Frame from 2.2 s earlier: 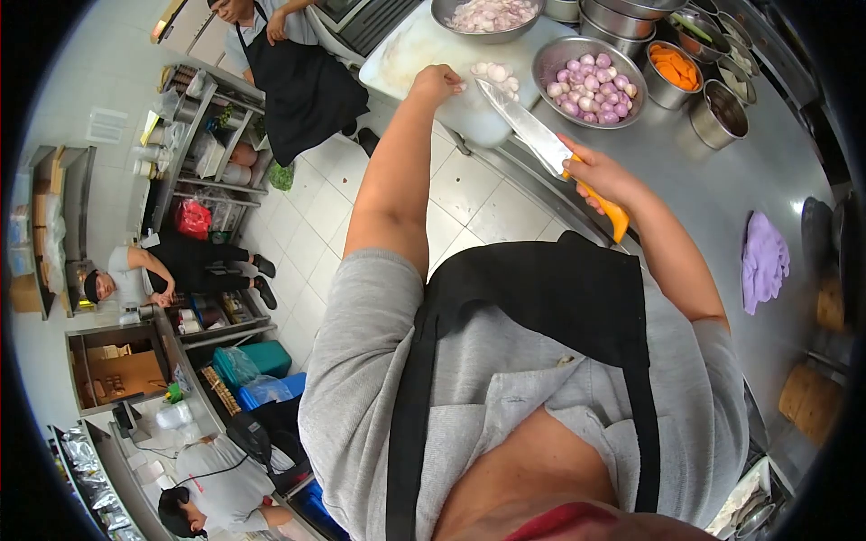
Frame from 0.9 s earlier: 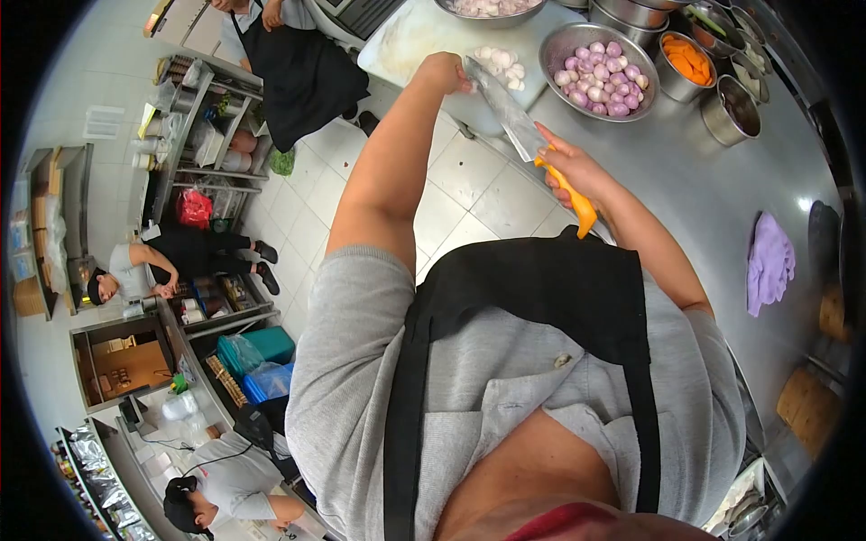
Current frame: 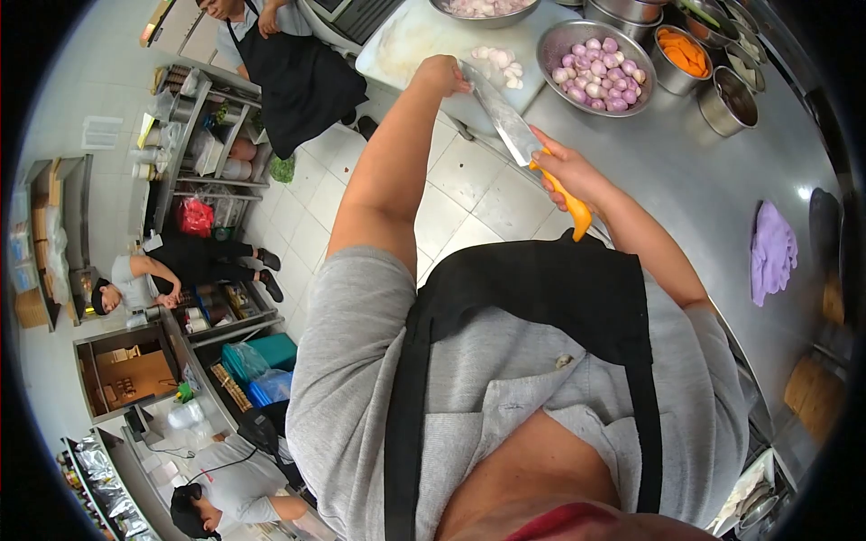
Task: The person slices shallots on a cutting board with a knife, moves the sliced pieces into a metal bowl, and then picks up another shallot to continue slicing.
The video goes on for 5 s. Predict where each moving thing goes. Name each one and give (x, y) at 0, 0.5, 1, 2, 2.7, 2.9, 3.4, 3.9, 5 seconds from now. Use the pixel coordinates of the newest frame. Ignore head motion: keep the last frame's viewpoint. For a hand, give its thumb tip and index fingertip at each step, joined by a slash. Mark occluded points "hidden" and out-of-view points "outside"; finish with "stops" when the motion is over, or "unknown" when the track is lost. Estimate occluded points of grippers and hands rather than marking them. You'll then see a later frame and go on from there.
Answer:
knife with orange handle: (524, 146) (526, 149) (533, 153) (535, 141) (524, 143) (529, 148) (511, 127) (518, 99) (542, 119)
pile of shallot slices: (498, 65) (498, 65) (498, 65) (498, 65) (498, 65) (498, 65) (498, 65) (501, 65) (488, 91)
left hand: (473, 85)/(456, 78) (465, 87)/(444, 76) (465, 79)/(443, 69) (455, 86)/(448, 89) (462, 95)/(443, 93) (457, 95)/(439, 93) (460, 80)/(440, 79) (498, 80)/(516, 70) (459, 45)/(461, 46)
right hand: (538, 154)/(533, 131) (536, 154)/(528, 131) (551, 158)/(538, 133) (552, 150)/(544, 122) (541, 151)/(529, 127) (547, 155)/(533, 131) (519, 132)/(512, 104) (554, 133)/(533, 102) (554, 144)/(553, 108)

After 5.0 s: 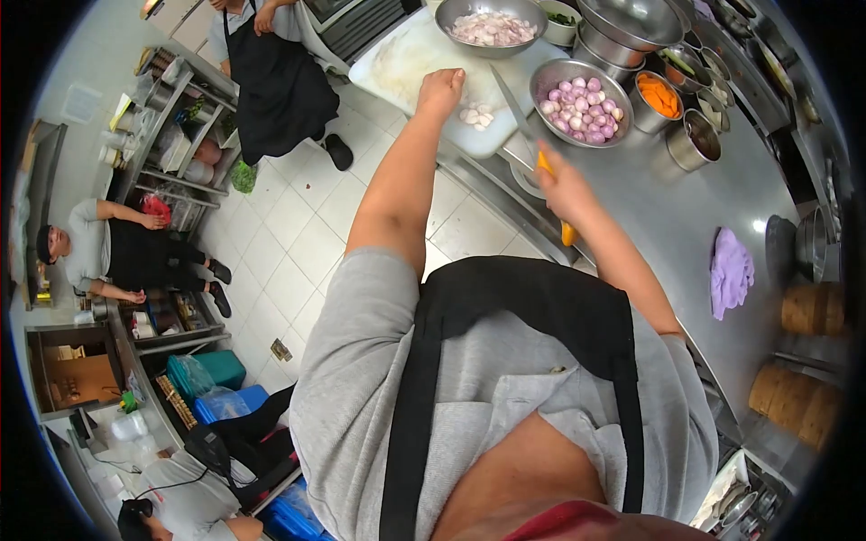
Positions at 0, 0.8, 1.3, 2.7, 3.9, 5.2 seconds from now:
knife with orange handle: (530, 143) (477, 152) (498, 81) (681, 130) (535, 149) (537, 145)
pile of shallot slices: (476, 115) (466, 103) (475, 26) (516, 28) hidden hidden
peeled shallot: hidden hidden hidden (580, 102) (463, 98) (457, 94)
left hand: (458, 68)/(458, 69) (481, 91)/(462, 78) (474, 6)/outside (583, 108)/(583, 101) (470, 103)/(456, 88) (461, 94)/(450, 89)
right hand: (539, 167)/(541, 134) (486, 170)/(487, 144) (510, 92)/(506, 66) (685, 162)/(681, 140) (549, 165)/(543, 133) (563, 181)/(550, 149)

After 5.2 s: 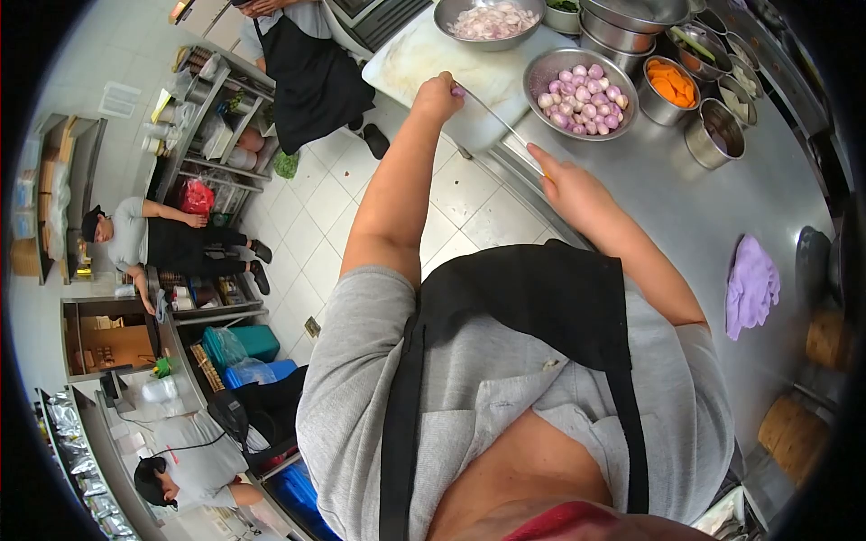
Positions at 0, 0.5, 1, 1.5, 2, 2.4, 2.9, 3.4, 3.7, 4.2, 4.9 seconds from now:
knife with orange handle: (520, 141) (508, 129) (507, 125) (505, 124) (502, 124) (506, 131) (513, 139) (500, 127) (508, 135) stops
right hand: (548, 177)/(534, 144) (534, 162)/(517, 129) (529, 156)/(513, 122) (529, 155)/(514, 121) (526, 152)/(509, 118) (531, 162)/(514, 128) (542, 176)/(527, 137) (523, 156)/(505, 121) (532, 163)/(517, 126) (536, 172)/(520, 133) (541, 176)/(526, 137)

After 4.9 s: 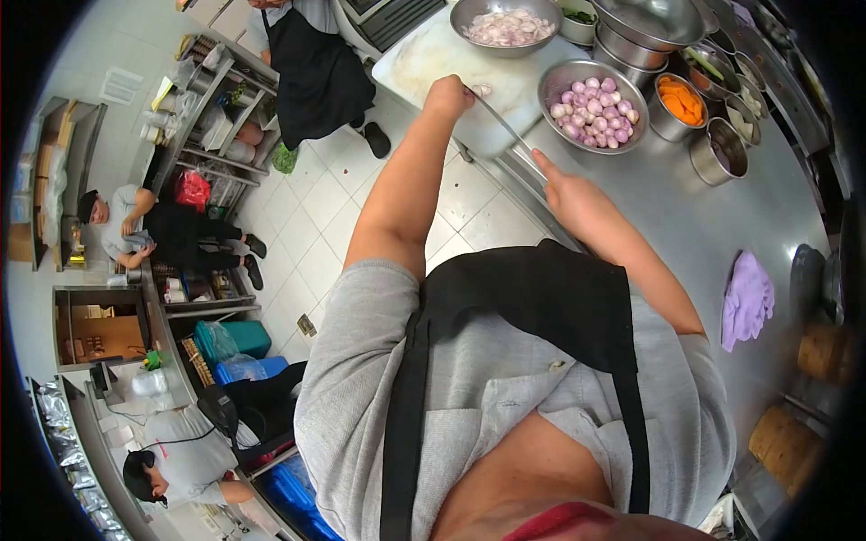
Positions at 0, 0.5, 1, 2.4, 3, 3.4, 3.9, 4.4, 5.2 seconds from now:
knife with orange handle: (526, 147) (522, 140) (530, 152) (511, 133) (527, 144) (536, 154) (530, 158) (516, 146) (535, 169)
right hand: (553, 186)/(540, 147) (542, 169)/(526, 131) (547, 173)/(537, 141) (532, 163)/(518, 127) (540, 162)/(537, 135) (551, 163)/(545, 140) (550, 169)/(542, 148) (533, 156)/(527, 136) (554, 182)/(545, 161)

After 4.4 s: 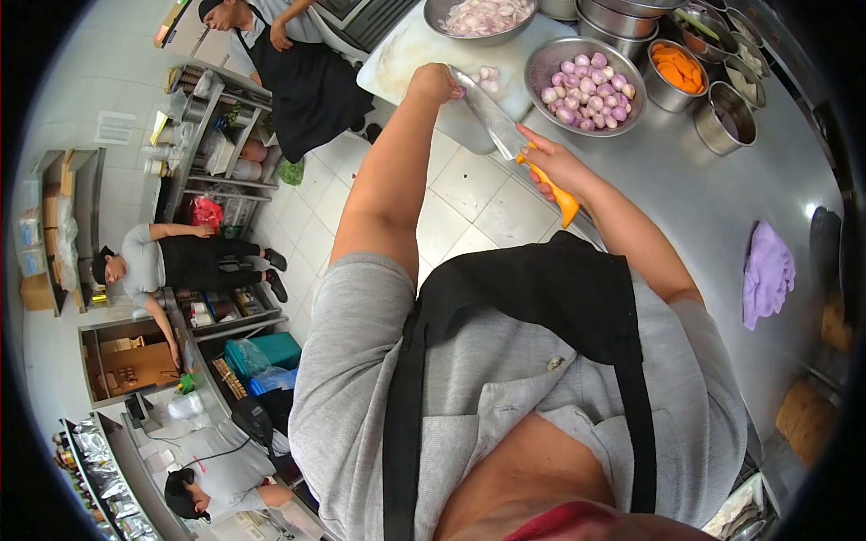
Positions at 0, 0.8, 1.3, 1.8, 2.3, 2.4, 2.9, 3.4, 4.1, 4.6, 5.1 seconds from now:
knife with orange handle: (509, 141) (530, 163) (530, 164) (514, 156) (506, 153) (512, 163) (539, 162) (535, 156) (524, 155) (522, 156) (542, 175)
right hand: (527, 149)/(519, 128) (552, 175)/(540, 152) (551, 172)/(541, 150) (533, 164)/(523, 143) (522, 159)/(513, 138) (529, 170)/(519, 146) (556, 171)/(549, 147) (551, 163)/(544, 143) (541, 163)/(535, 144) (537, 164)/(531, 142) (559, 188)/(550, 162)

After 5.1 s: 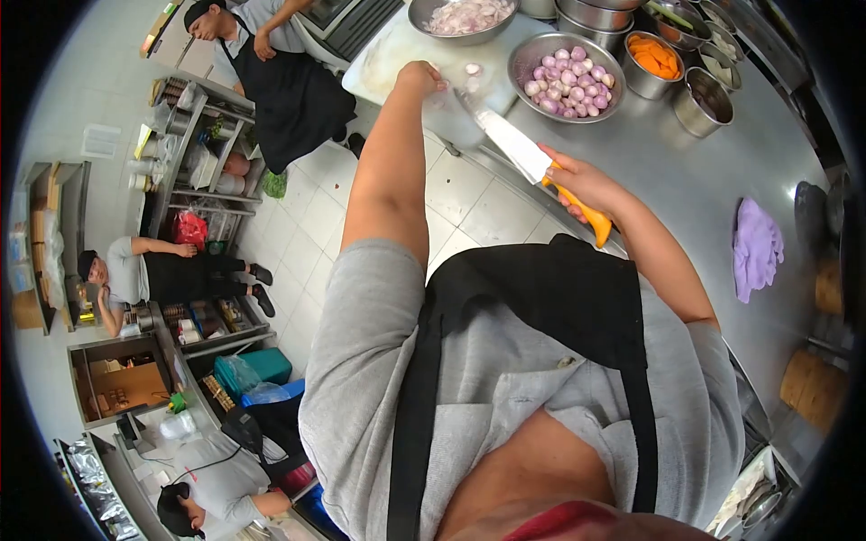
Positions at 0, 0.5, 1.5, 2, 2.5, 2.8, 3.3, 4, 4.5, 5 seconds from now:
knife with orange handle: (530, 161) (515, 151) (510, 143) (503, 141) (506, 145) (509, 151) (513, 142) (504, 130) (531, 146) (467, 124)
left hand: (448, 82)/(434, 78) (449, 95)/(435, 91) (449, 94)/(432, 90) (449, 94)/(428, 88) (448, 93)/(425, 88) (445, 92)/(421, 85) (419, 84)/(420, 73) (472, 105)/(481, 93) (424, 65)/(423, 60) (452, 61)/(432, 54)
right hand: (548, 172)/(537, 150) (530, 158)/(524, 139) (527, 148)/(519, 132) (520, 145)/(512, 127) (521, 153)/(511, 133) (527, 157)/(515, 136) (541, 166)/(526, 136) (542, 162)/(522, 134) (548, 180)/(545, 147) (478, 143)/(484, 117)

